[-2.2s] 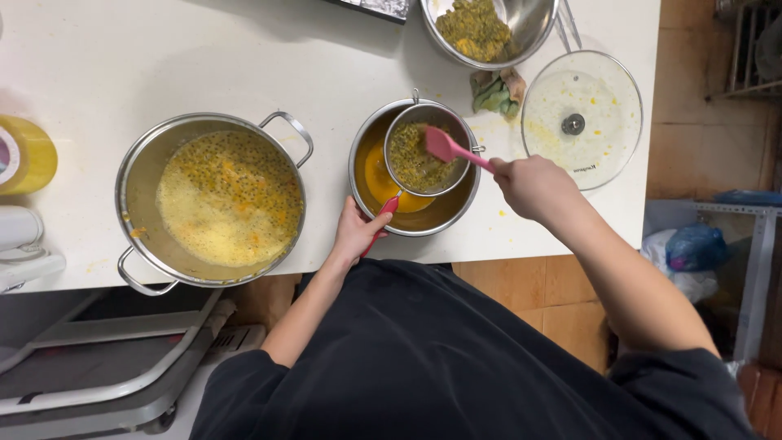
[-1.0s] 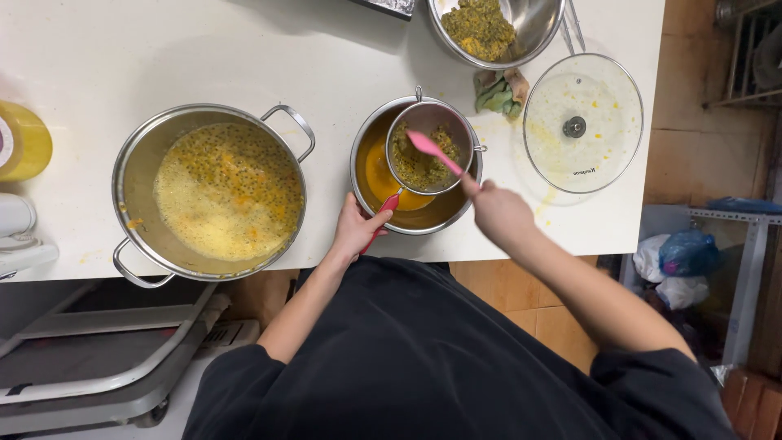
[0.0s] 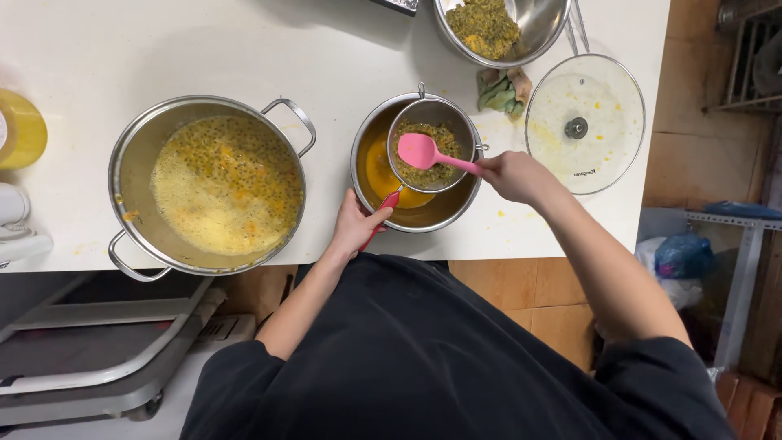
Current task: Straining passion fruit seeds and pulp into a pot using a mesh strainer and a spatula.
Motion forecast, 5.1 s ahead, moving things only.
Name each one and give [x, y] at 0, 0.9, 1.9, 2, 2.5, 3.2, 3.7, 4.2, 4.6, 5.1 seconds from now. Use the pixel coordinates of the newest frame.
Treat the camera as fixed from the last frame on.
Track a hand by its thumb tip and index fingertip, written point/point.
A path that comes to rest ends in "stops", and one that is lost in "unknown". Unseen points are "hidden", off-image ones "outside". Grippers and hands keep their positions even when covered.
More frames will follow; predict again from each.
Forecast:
pink silicone spatula: [450, 160] [476, 142] [450, 185] [443, 177] [464, 182] [453, 158] [454, 151] [446, 156] [443, 154] [440, 161]
right hand: [478, 172]/[472, 169] [518, 183]/[497, 155] [467, 198]/[452, 191] [473, 201]/[458, 198] [496, 209]/[478, 199] [483, 188]/[472, 171] [486, 172]/[467, 160] [473, 172]/[460, 162] [466, 167]/[455, 158] [460, 172]/[473, 187]

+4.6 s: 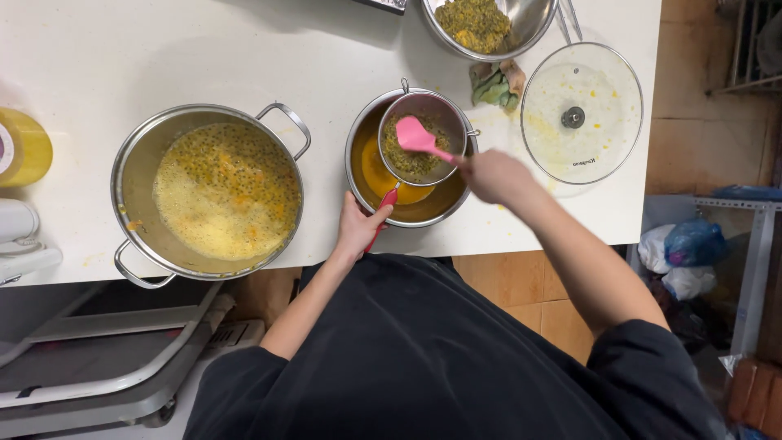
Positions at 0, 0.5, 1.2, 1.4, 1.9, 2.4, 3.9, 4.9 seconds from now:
mesh strainer with red handle: [423, 139] [423, 138] [423, 140] [423, 141] [425, 140] [422, 139] outside outside
pink silicone spatula: [442, 154] [440, 160] [465, 158] [465, 145] [462, 163] [482, 149] outside [548, 3]
left hand: [390, 205]/[372, 195] [390, 205]/[372, 193] [390, 207]/[371, 195] [391, 207]/[372, 196] [391, 207]/[373, 195] [387, 220]/[372, 223] outside outside
right hand: [465, 166]/[454, 158] [460, 172]/[474, 186] [505, 178]/[493, 173] [497, 170]/[478, 151] [485, 194]/[472, 177] [512, 195]/[502, 169] [614, 3]/outside [580, 44]/[572, 30]

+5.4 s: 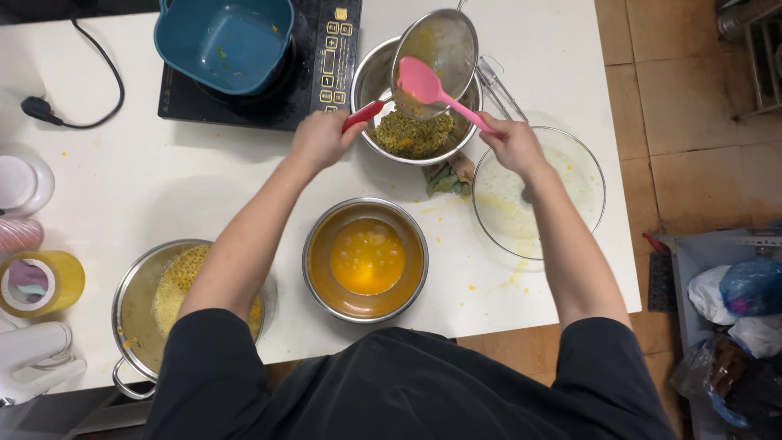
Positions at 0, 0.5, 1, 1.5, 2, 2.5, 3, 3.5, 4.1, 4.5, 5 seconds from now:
mesh strainer with red handle: [435, 64] [439, 69] [440, 77] [415, 86] [405, 75] [422, 83] [418, 87] [423, 86] [418, 89] [416, 71] [415, 65]
pink silicone spatula: [453, 103] [468, 104] [438, 141] [456, 135] [459, 137] [468, 116] [448, 132] [447, 115] [478, 103] [432, 113] [451, 127]
left hand: [365, 126]/[347, 133] [375, 129]/[356, 135] [384, 148]/[369, 152] [364, 154]/[347, 159] [359, 143]/[341, 148] [360, 145]/[342, 151] [361, 149]/[343, 155] [362, 152]/[348, 156] [361, 151]/[347, 159] [360, 139]/[344, 145] [356, 135]/[340, 142]
right hand: [483, 132]/[482, 112] [495, 142]/[491, 122] [457, 172]/[445, 156] [465, 171]/[456, 155] [482, 185]/[477, 161] [494, 154]/[487, 133] [476, 165]/[471, 144] [478, 158]/[467, 135] [504, 141]/[495, 121] [465, 150]/[449, 121] [491, 155]/[467, 135]

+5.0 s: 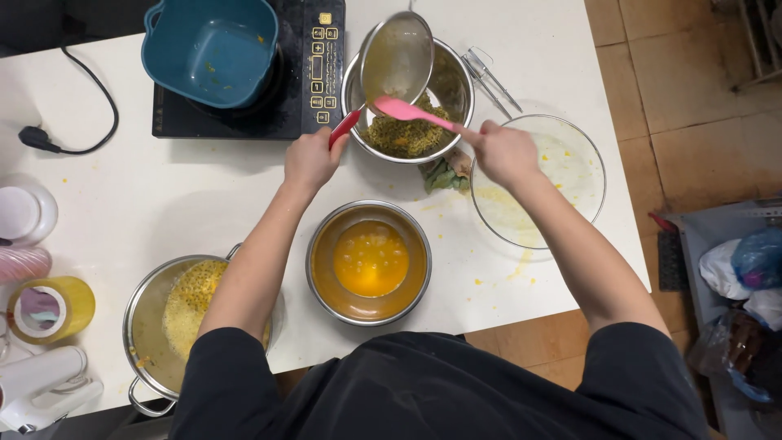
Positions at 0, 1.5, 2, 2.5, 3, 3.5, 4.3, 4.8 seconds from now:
mesh strainer with red handle: [397, 64] [425, 79] [422, 62] [418, 63] [370, 134] [391, 274] [371, 277] [371, 277]
pink silicone spatula: [437, 120] [456, 141] [453, 127] [445, 140] [513, 207] [491, 253] [455, 248] [244, 250]
large steel two-handled pot: [195, 325] [195, 325] [195, 325] [195, 325] [195, 325] [195, 325] [195, 325] [202, 389]
left hand: [347, 136]/[332, 145] [354, 137]/[335, 142] [358, 131]/[339, 136] [358, 132]/[341, 137] [325, 228]/[324, 251] [362, 365]/[365, 379] [313, 403]/[313, 397] [136, 439]/[162, 426]
right hand: [479, 143]/[454, 126] [495, 168]/[481, 153] [486, 163]/[473, 146] [473, 175]/[461, 154] [501, 252]/[513, 226] [481, 309]/[494, 279] [462, 294]/[456, 278] [261, 278]/[266, 284]

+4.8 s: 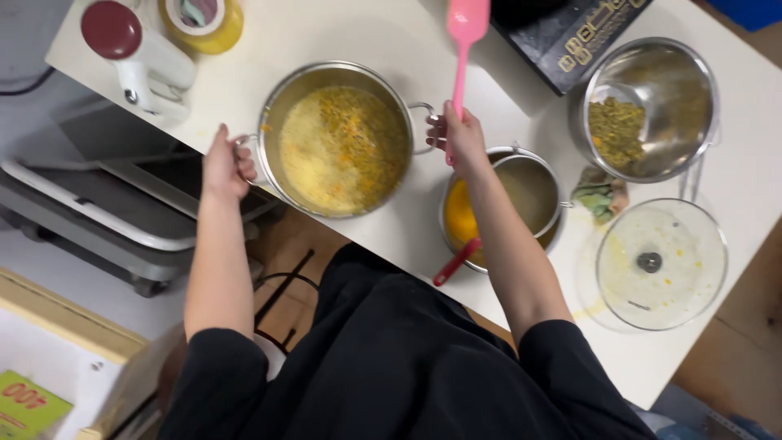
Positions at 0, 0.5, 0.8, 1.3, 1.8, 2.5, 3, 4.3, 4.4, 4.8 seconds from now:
pink silicone spatula: [461, 67] [488, 45] [614, 79] outside outside outside outside outside outside outside
large steel two-handled pot: [336, 139] [335, 82] [443, 66] [632, 123] [650, 126] [639, 121] [636, 116] [635, 110] stops
left hand: [218, 126]/[240, 137] [203, 67]/[222, 98] outside/[303, 38] [526, 12]/[512, 44] [532, 33]/[524, 49] [520, 42]/[502, 65] [516, 43]/[505, 63] [530, 41]/[503, 78] [530, 40]/[502, 77] [536, 33]/[506, 72]
right hand: [446, 104]/[438, 113] [474, 60]/[469, 80] [622, 56]/[603, 82] outside/[771, 192] outside/[771, 213] outside/[764, 214] outside/[761, 213] outside/[765, 216] outside/[765, 217] outside/[777, 212]

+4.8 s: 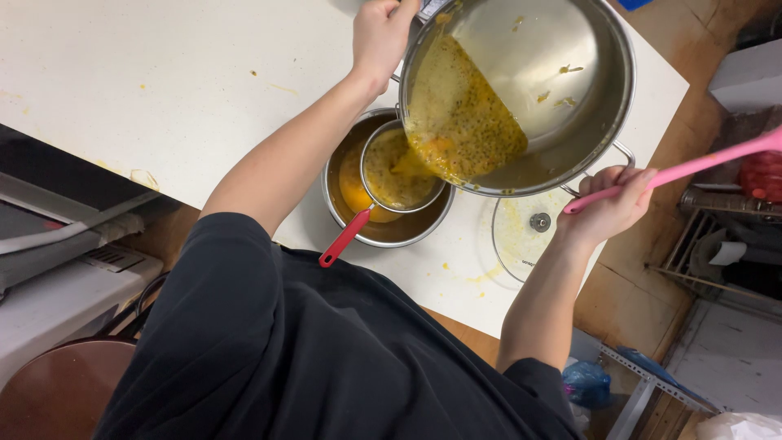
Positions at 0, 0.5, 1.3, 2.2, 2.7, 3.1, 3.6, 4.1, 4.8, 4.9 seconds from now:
pink silicone spatula: [703, 163] [715, 131] outside [410, 21] [437, 196] [426, 205] [423, 193] [418, 203] [431, 188] [421, 194]
large steel two-handled pot: [517, 83] [522, 91] [223, 34] [202, 35] stops
left hand: outside/[388, 37] outside/[409, 11] outside outside [338, 234]/[331, 235] [337, 218]/[328, 239] [338, 214]/[321, 226] [341, 206]/[322, 221] stops
right hand: [658, 172]/[626, 185] [676, 155]/[646, 171] [372, 18]/[369, 35] [388, 76]/[383, 82] [449, 250]/[456, 216] [439, 236]/[436, 208] [438, 223]/[434, 204] [437, 235]/[432, 215] [443, 223]/[440, 202] [435, 226]/[428, 202]

